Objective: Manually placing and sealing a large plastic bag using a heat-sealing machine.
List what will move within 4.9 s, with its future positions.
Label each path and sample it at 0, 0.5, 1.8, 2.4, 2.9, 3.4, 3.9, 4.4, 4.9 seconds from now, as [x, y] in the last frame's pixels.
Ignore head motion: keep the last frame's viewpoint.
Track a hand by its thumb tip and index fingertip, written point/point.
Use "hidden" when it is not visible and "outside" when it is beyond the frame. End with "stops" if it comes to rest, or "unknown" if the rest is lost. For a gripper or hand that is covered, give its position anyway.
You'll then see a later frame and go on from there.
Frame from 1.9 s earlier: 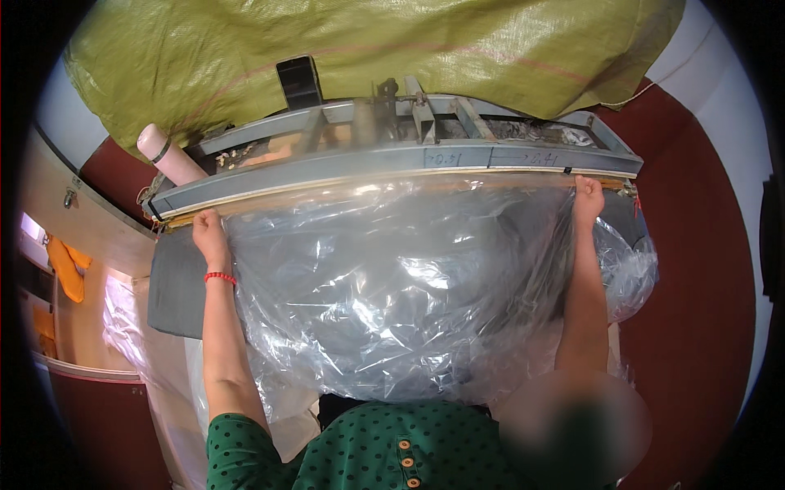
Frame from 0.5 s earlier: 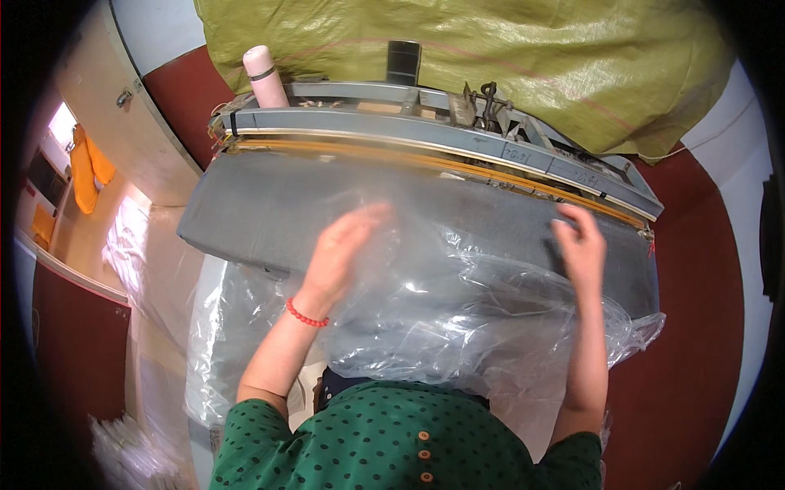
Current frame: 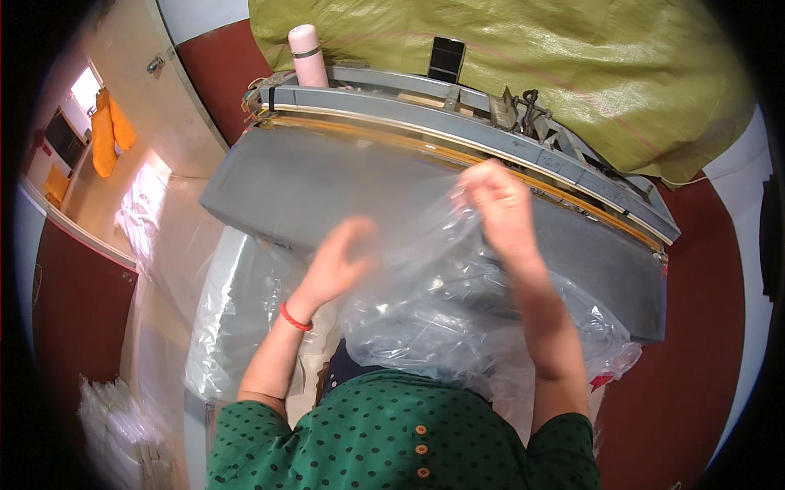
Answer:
large clear plastic bag: [454, 300] [406, 271] [556, 312] [564, 314] [506, 315] [495, 308] [471, 308] [455, 273] [451, 272]
left hand: [369, 259]/[360, 245] [184, 231]/[184, 223] [398, 458]/[412, 464] outside [487, 384]/[488, 380] [403, 321]/[411, 300] [363, 289]/[389, 287] [214, 183]/[218, 177] [352, 218]/[354, 182]
right hand: [468, 184]/[463, 188] [647, 239]/[643, 238] [656, 295]/[653, 304] stops

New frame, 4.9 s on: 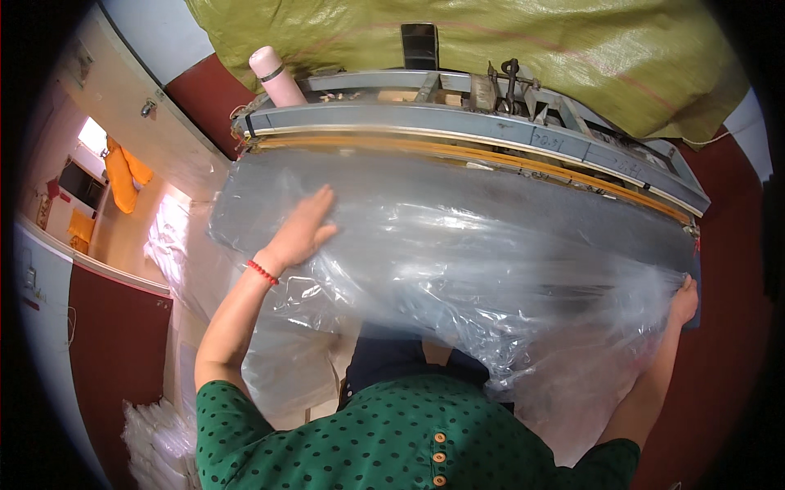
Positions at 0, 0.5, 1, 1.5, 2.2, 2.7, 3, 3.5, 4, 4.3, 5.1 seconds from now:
large clear plastic bag: [454, 276] [464, 273] [476, 277] [478, 265] [476, 262] [447, 253] [449, 273] [498, 292] [478, 270] [478, 280] [487, 264]
left hand: [339, 234]/[338, 197] [351, 211]/[351, 186] [360, 183]/[353, 177] [303, 144]/[306, 153] [294, 144]/[297, 145] [247, 187]/[242, 187] [283, 248]/[278, 233] [391, 326]/[418, 326] [311, 216]/[302, 195] [308, 217]/[303, 190] [319, 151]/[322, 156]
right hand: [690, 276]/[689, 283] [697, 279]/[691, 281] [718, 307]/[715, 301] [677, 221]/[675, 224] [682, 218]/[681, 220] [499, 180]/[504, 171] [636, 231]/[637, 237] [676, 276]/[678, 283] [674, 277]/[676, 283] [675, 277]/[676, 283] [680, 247]/[679, 250]

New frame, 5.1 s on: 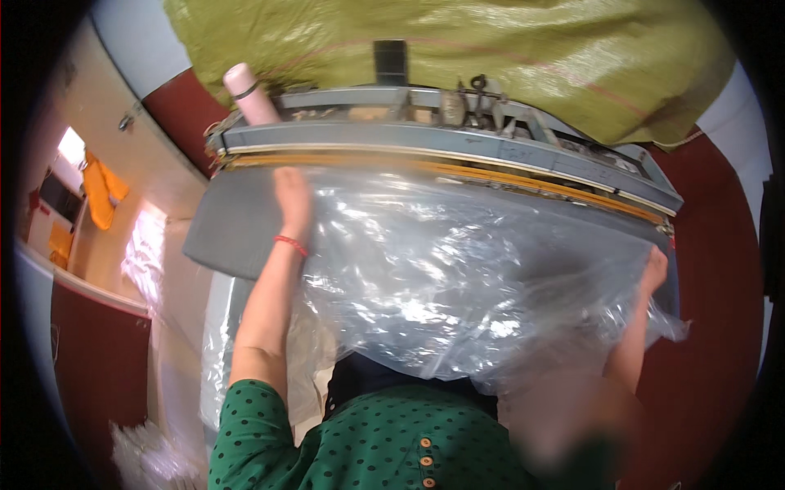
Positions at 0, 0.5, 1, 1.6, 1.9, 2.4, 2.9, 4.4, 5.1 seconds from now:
large clear plastic bag: [460, 276] [451, 267] [448, 270] [513, 314] [538, 338] [569, 428] [560, 371] hidden hidden
large clear plastic bag: hidden hidden hidden hidden hidden [259, 349] [217, 352] [330, 370] [352, 307]
left hand: [292, 169]/[295, 173] [275, 159]/[274, 163] [280, 165]/[277, 167] [436, 346]/[440, 336] [484, 360]/[489, 347] [359, 313]/[362, 306] [270, 302]/[266, 292] [357, 330]/[345, 328] [142, 191]/[139, 174]
right hand: [654, 247]/[653, 249] [634, 209]/[635, 214] [670, 243]/[676, 239] [573, 361]/[571, 359] [577, 380]/[576, 376] [666, 473]/[670, 470] [623, 378]/[626, 369] [505, 376]/[507, 360] [671, 306]/[673, 300]

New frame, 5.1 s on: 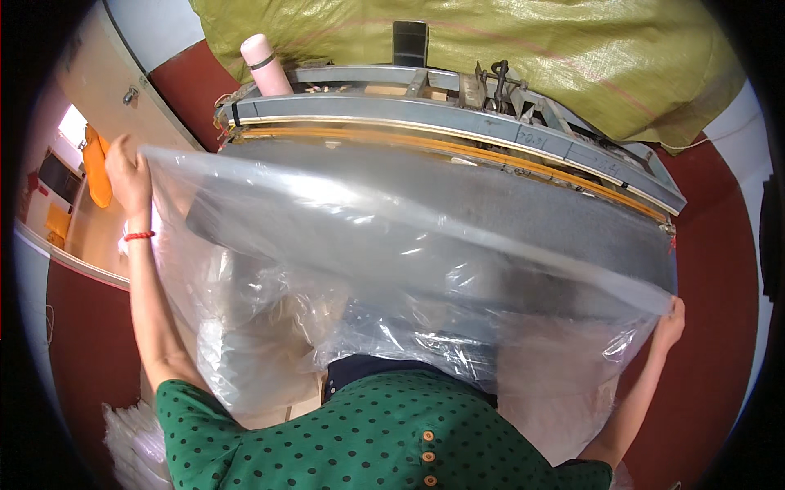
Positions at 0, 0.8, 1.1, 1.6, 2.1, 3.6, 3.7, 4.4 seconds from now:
large clear plastic bag: [386, 269] [412, 250] [389, 257] [388, 243] [494, 250] [264, 306] [261, 315] [267, 310]
left hand: [148, 159]/[146, 142] [272, 200]/[266, 180] [245, 219]/[243, 214] [224, 206]/[224, 191] [281, 169]/[274, 159] [197, 386]/[188, 385] [201, 414]/[195, 418] [214, 430]/[214, 432]
right hand: [670, 303]/[673, 298] [720, 257]/[723, 247] [695, 273]/[697, 264] [666, 289]/[666, 283] [719, 285]/[724, 269] [625, 205]/[637, 191] [619, 203]/[631, 189] [613, 203]/[622, 189]

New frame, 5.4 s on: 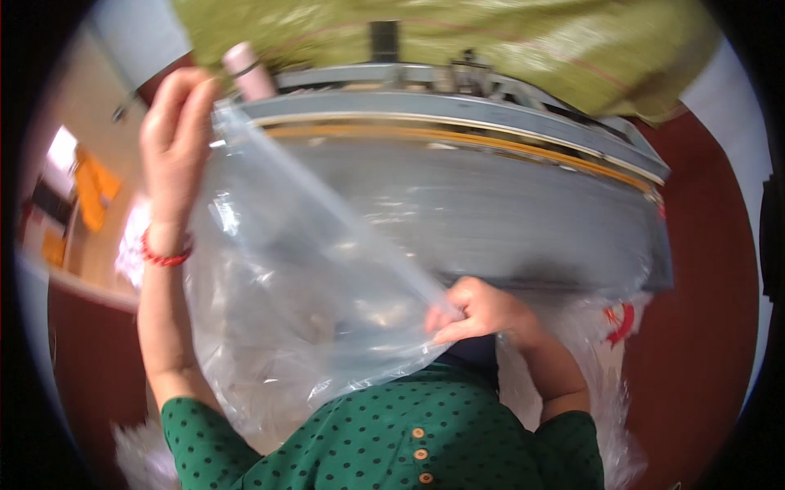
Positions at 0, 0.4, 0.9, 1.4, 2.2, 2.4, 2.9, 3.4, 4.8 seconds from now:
large clear plastic bag: [319, 282] [544, 251] [538, 274] [533, 274] [517, 265] [500, 274] [346, 245] [369, 252] [453, 228]
left hand: [218, 87]/[222, 92] [397, 114]/[393, 107] [449, 159]/[450, 153] [456, 176]/[457, 173] [461, 196]/[466, 188] [381, 231]/[407, 221] [120, 165]/[112, 159] [261, 189]/[256, 174] [238, 139]/[237, 146]
right hand: [444, 334]/[438, 324] [695, 259]/[695, 256] [670, 265]/[672, 259] [645, 297]/[651, 292] [638, 218]/[642, 226] [638, 221]/[641, 225] [651, 224]/[653, 230] [659, 228]/[660, 234] [644, 192]/[645, 196]

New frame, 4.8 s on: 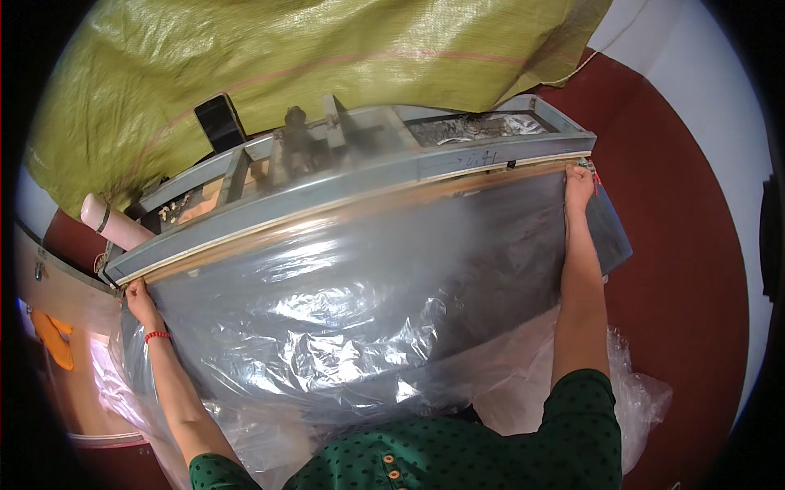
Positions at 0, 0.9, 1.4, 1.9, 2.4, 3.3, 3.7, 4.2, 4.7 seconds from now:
large clear plastic bag: [362, 312] [315, 341] [275, 411] [293, 395] [316, 384] [331, 374] [343, 383] [357, 333] [357, 324]
left hand: [137, 278]/[139, 285] [148, 312]/[149, 313] [156, 368]/[157, 368] [202, 340]/[205, 343] [165, 416]/[166, 417] [188, 355]/[181, 341] [182, 329]/[178, 328] [143, 282]/[149, 286] [141, 279]/[146, 283]
right hand: [570, 165]/[572, 169] [626, 205]/[625, 201] [208, 318]/[189, 286] [269, 272]/[273, 272] [582, 200]/[581, 199] [607, 212]/[606, 211] [658, 226]/[652, 219] [580, 174]/[581, 179] [570, 164]/[573, 167]

